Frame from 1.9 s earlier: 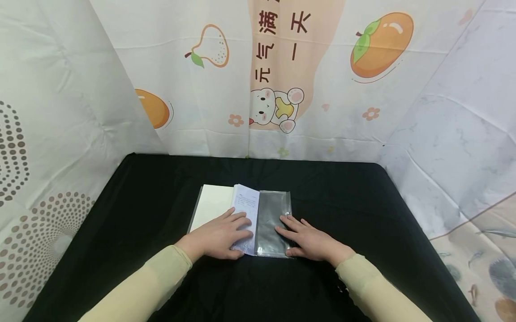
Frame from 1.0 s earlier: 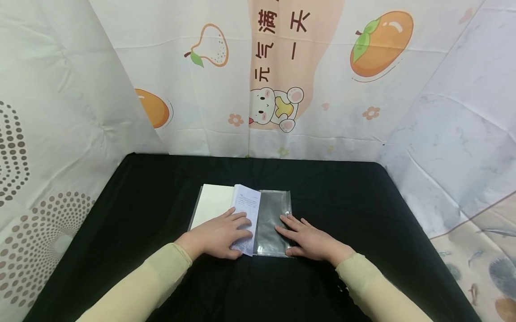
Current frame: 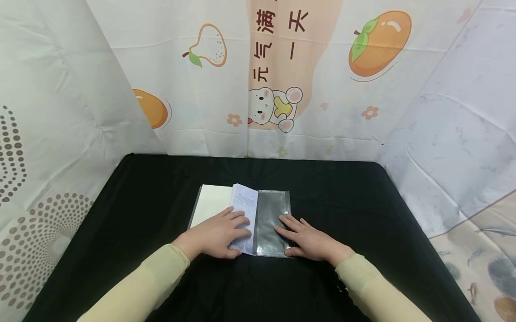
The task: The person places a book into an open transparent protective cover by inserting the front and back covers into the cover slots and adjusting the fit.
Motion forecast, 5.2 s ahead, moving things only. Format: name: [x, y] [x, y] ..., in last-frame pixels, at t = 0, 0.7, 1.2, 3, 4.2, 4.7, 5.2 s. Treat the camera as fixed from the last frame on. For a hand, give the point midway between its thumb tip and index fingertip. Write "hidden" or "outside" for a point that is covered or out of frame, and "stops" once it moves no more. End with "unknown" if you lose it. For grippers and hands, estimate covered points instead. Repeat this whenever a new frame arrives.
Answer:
left hand: [249, 245] [254, 232] [252, 230] [248, 239] [250, 241] unknown

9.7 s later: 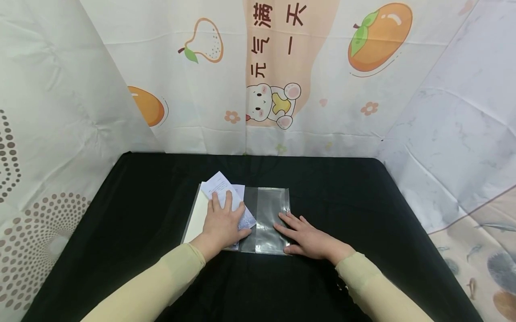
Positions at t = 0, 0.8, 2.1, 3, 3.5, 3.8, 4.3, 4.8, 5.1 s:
left hand: [250, 219] [252, 223] [255, 230] [256, 234] [256, 236] unknown

